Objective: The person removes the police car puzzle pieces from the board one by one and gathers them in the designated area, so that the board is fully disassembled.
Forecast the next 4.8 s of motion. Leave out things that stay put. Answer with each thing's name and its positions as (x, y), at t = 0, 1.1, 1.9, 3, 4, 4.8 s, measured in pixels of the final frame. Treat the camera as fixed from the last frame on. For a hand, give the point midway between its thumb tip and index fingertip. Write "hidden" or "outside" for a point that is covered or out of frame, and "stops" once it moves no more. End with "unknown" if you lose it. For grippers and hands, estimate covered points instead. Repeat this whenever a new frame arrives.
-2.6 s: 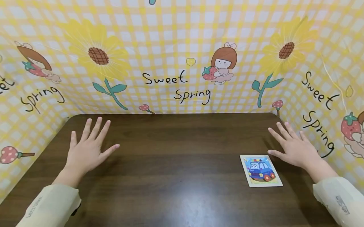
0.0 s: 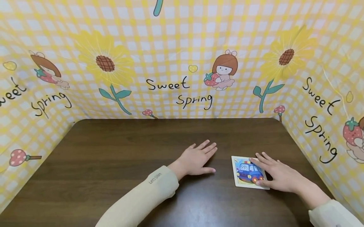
police car puzzle board: (250, 172) (234, 172) (221, 174) (197, 177) (187, 179) (187, 179)
yellow and blue corner puzzle piece: (239, 163) (224, 163) (211, 164) (188, 168) (178, 170) (178, 170)
puzzle piece with siren lights: (247, 162) (232, 162) (219, 164) (196, 166) (186, 169) hidden
sky blue corner puzzle piece: hidden hidden (227, 165) (204, 167) (195, 169) hidden
dark blue car hood puzzle piece: (241, 172) (226, 172) (212, 174) (189, 177) (178, 180) (178, 180)
right hand: (244, 169) (228, 169) (220, 171) (199, 174) (189, 168) (175, 171)

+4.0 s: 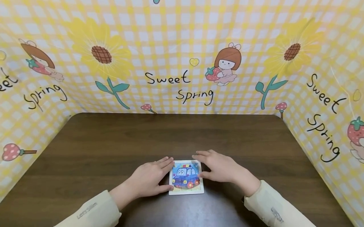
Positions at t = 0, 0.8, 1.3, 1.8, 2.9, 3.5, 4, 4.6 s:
right hand: (188, 166) (174, 168) (172, 168) (172, 168) (173, 165) (171, 166) (171, 165) (173, 162)

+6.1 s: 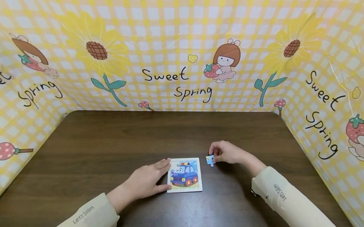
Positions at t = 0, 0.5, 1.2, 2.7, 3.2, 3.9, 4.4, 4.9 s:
puzzle piece with siren lights: (184, 164) (184, 164) (184, 165) (184, 164) (183, 162) (194, 156) (209, 153) (221, 156)
right hand: (206, 157) (197, 155) (175, 164) (175, 163) (176, 161) (185, 154) (200, 151) (212, 154)

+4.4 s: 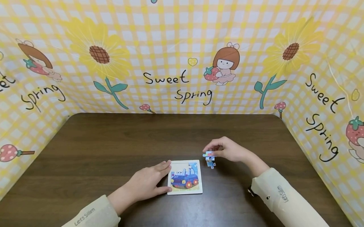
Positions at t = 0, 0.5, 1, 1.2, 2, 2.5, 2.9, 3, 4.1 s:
puzzle piece with siren lights: (209, 154) (221, 158) (223, 159) stops
right hand: (200, 153) (212, 156) (213, 157) (214, 157) (199, 156) (185, 164) (184, 168) (185, 169) (184, 166)

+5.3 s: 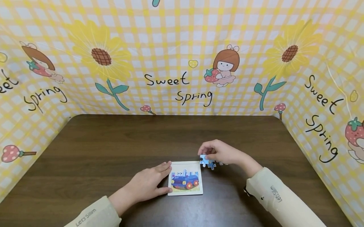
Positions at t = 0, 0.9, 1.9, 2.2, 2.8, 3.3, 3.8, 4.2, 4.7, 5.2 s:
sky blue corner puzzle piece: (204, 160) (230, 158) (236, 161) stops
right hand: (195, 156) (221, 154) (226, 156) (228, 154) (210, 152) (186, 155) (174, 168) (174, 173) stops

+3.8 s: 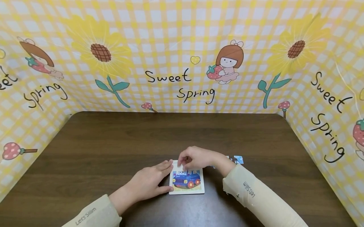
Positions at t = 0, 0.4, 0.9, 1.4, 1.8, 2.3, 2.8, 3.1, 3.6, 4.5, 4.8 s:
dark blue car hood puzzle piece: (178, 177) (178, 177) (178, 176) (178, 176) (178, 176) (178, 175) (185, 172) (193, 169) (207, 167) (216, 173) (217, 173)
right hand: (175, 167) (175, 172) (175, 172) (175, 171) (174, 172) (174, 172) (180, 166) (188, 164) (202, 163) (211, 169) (212, 167)

